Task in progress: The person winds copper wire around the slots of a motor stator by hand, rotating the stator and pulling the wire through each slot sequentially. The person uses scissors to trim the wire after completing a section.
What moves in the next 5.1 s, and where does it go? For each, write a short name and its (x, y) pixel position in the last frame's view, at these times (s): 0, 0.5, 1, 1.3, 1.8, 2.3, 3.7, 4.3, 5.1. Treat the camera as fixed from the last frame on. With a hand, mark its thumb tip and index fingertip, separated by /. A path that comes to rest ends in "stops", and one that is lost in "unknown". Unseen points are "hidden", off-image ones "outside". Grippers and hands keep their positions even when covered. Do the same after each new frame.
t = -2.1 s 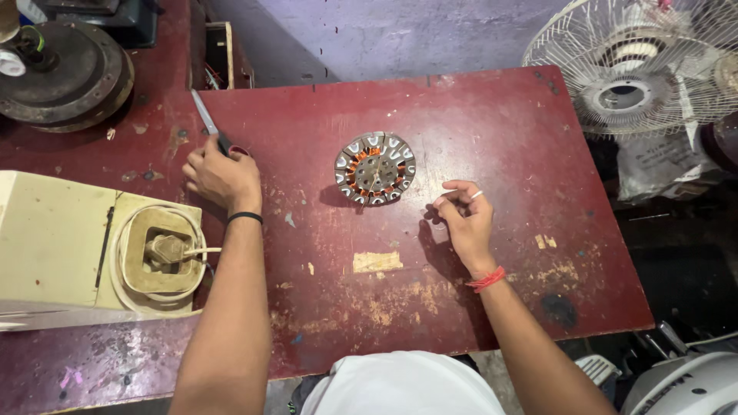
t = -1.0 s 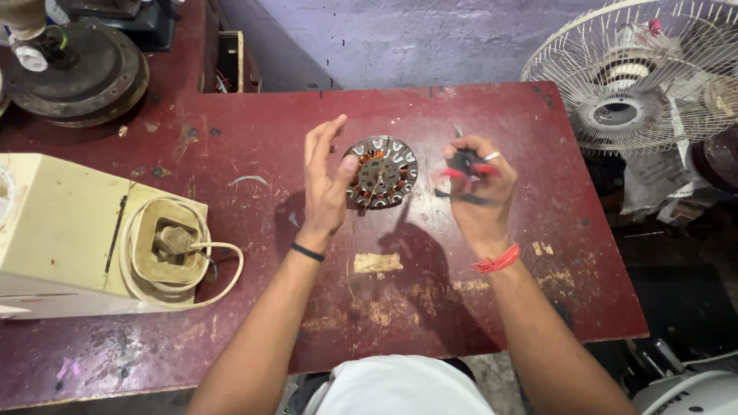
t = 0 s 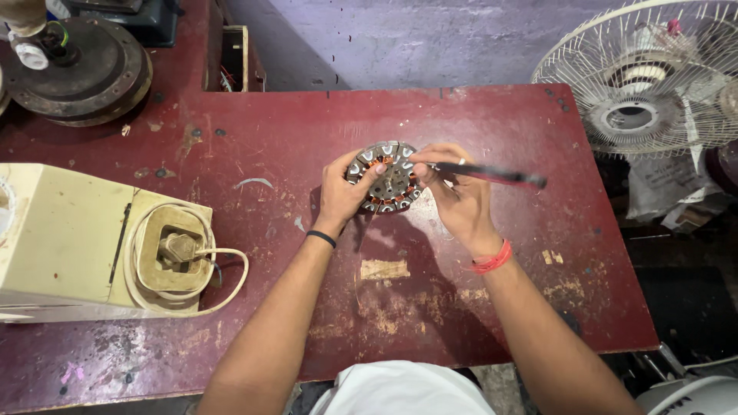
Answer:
round motor stator with copper coils: (386, 178) (387, 177) (386, 176) (385, 178) (381, 173) (379, 172) (392, 176) (368, 205) (369, 217)
red and black handled scissors: (473, 172) (467, 168) (455, 169) (440, 193) (442, 208) (415, 200) (504, 179) (507, 157) (439, 136)
left hand: (385, 166)/(374, 152) (385, 166)/(372, 152) (384, 166)/(372, 153) (379, 166)/(367, 145) (375, 158)/(369, 137) (379, 159)/(373, 138) (371, 139)/(371, 152) (348, 169)/(357, 181) (358, 176)/(363, 190)
right hand: (415, 169)/(413, 156) (417, 165)/(412, 154) (411, 170)/(405, 161) (404, 180)/(401, 174) (403, 191)/(402, 182) (390, 186)/(392, 176) (451, 175)/(456, 164) (449, 167)/(444, 164) (386, 175)/(390, 176)

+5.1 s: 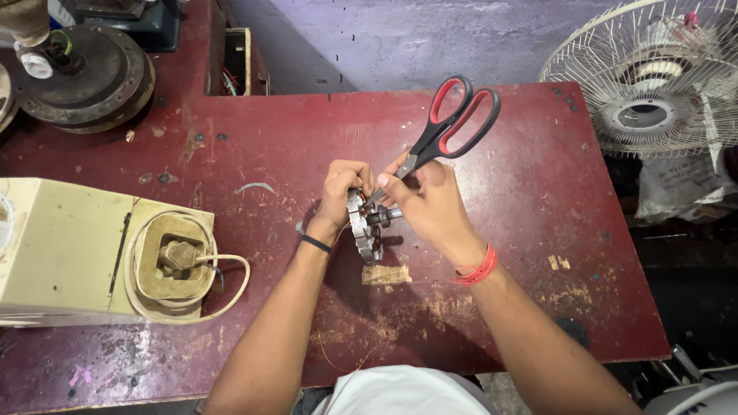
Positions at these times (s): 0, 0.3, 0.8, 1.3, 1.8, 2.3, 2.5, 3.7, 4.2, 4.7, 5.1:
round motor stator with copper coils: (368, 222) (368, 221) (386, 198) (399, 189) (394, 187) (404, 193) (398, 191) (397, 190) (392, 189) stops
red and black handled scissors: (427, 148) (440, 151) (503, 152) (467, 207) (488, 212) stops
thin copper wire strand: (334, 244) (334, 244) (334, 244) (334, 244) (382, 243) (400, 234) (412, 174) (407, 188) (409, 177) (412, 171) (413, 167)
left hand: (357, 180)/(363, 194) (352, 181)/(360, 194) (350, 161)/(357, 178) (368, 147)/(368, 167) (369, 176)/(397, 161) (372, 189)/(395, 188) (369, 177)/(388, 165) (387, 164)/(397, 152) (387, 160)/(396, 153) (381, 164)/(396, 150) (385, 160)/(404, 152)
right hand: (384, 180)/(388, 181) (389, 178)/(392, 179) (477, 160)/(466, 170) (457, 216)/(471, 213) (391, 191)/(392, 197) (404, 245)/(397, 247) (419, 170)/(415, 171) (413, 190)/(415, 187) (412, 179)/(413, 178) (417, 173)/(417, 171) (419, 169)/(419, 168)

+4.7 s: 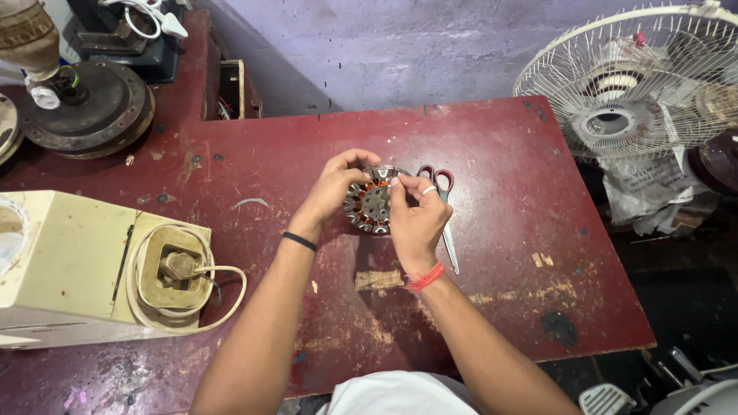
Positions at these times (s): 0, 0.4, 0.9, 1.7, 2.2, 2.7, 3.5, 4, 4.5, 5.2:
thin copper wire strand: (392, 179) (393, 175) (395, 178) (395, 182) (394, 181) (393, 185) (394, 195) (396, 218) (376, 256) (370, 234)
left hand: (365, 176)/(378, 162) (368, 172)/(386, 164) (367, 170)/(386, 166) (379, 172)/(386, 161) (382, 178)/(380, 171) (379, 182)/(382, 163) (379, 186)/(382, 178) (377, 187)/(379, 174) (382, 187)/(375, 184) (362, 180)/(367, 182)
right hand: (397, 181)/(397, 179) (399, 177)/(399, 177) (400, 180)/(400, 177) (400, 185)/(399, 177) (400, 183)/(399, 177) (398, 190)/(396, 181) (398, 198)/(399, 194) (403, 222)/(399, 221) (372, 294)/(371, 297) (378, 191)/(379, 153)

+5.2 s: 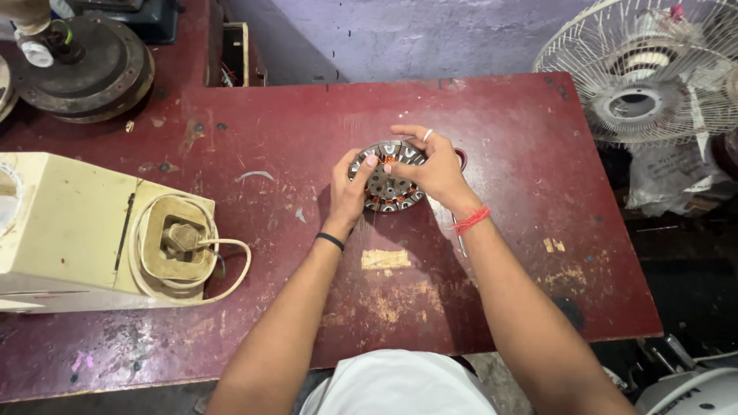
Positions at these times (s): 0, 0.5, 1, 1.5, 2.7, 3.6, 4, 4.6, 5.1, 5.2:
thin copper wire strand: (376, 219) (376, 219) (376, 219) (409, 172) (386, 279) (377, 273) (408, 149) (404, 166) (392, 184) (389, 190)
left hand: (371, 157)/(376, 160) (375, 155)/(374, 163) (376, 160)/(373, 165) (363, 156)/(364, 163) (377, 167)/(398, 151) (386, 185)/(393, 171) (386, 162)/(379, 149) (381, 154)/(390, 136) (383, 160)/(391, 152) (382, 161)/(391, 154)
right hand: (387, 170)/(390, 130) (386, 166)/(395, 131) (393, 167)/(411, 138) (397, 161)/(413, 163) (403, 342)/(401, 338) (357, 244)/(366, 254) (414, 144)/(406, 143) (409, 163)/(415, 155) (397, 179)/(393, 186) (396, 182)/(392, 188)

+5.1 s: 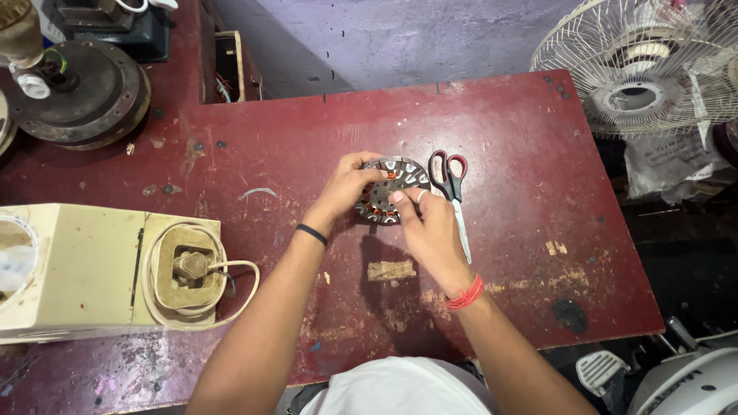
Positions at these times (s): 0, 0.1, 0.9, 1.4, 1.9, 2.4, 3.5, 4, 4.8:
thin copper wire strand: (392, 195) (390, 200) (397, 223) (388, 258) (383, 226) (384, 242) (399, 182) (397, 160) (384, 202)
left hand: (383, 174)/(390, 164) (382, 175)/(389, 167) (391, 180)/(387, 159) (390, 181)/(384, 163) (378, 174)/(371, 153) (383, 173)/(373, 157) (373, 191)/(380, 175) (351, 189)/(374, 151) (357, 160)/(376, 156)
right hand: (397, 195)/(393, 201) (396, 198)/(393, 203) (400, 239)/(397, 242) (383, 305)/(388, 312) (379, 195)/(384, 194) (392, 260)/(389, 261) (408, 182)/(405, 201) (401, 159)/(414, 157) (388, 205)/(391, 199)

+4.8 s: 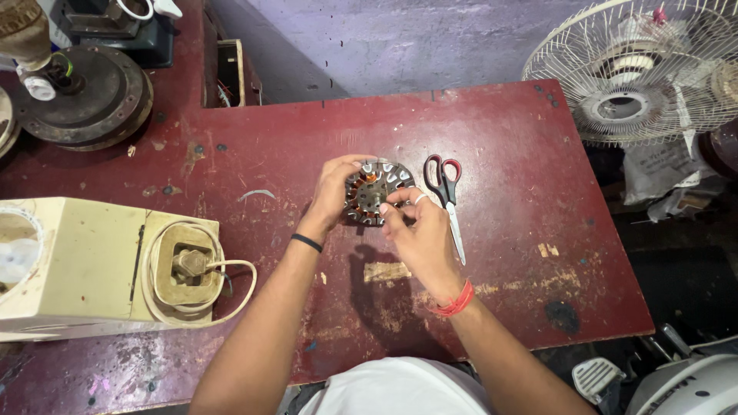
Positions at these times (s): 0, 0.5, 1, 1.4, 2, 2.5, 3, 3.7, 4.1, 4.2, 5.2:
thin copper wire strand: (382, 204) (385, 230) (389, 239) (385, 254) (376, 184) (388, 198) (366, 283) (388, 207) (379, 282) (381, 287) (384, 219)
left hand: (355, 164)/(374, 160) (353, 158)/(359, 164) (378, 183)/(373, 157) (381, 181)/(375, 160) (377, 183)/(376, 189) (389, 194)/(389, 203) (369, 328)/(362, 325) (382, 206)/(394, 209) (370, 307)/(378, 314) (375, 315)/(379, 317) (376, 206)/(384, 192)
right hand: (385, 207)/(388, 201) (389, 238)/(385, 235) (393, 258)/(391, 263) (385, 306)/(382, 305) (403, 180)/(388, 151) (393, 184)/(387, 152) (394, 182)/(391, 152) (395, 182)/(393, 151) (398, 181)/(398, 149) (399, 181)/(398, 149) (393, 224)/(383, 228)

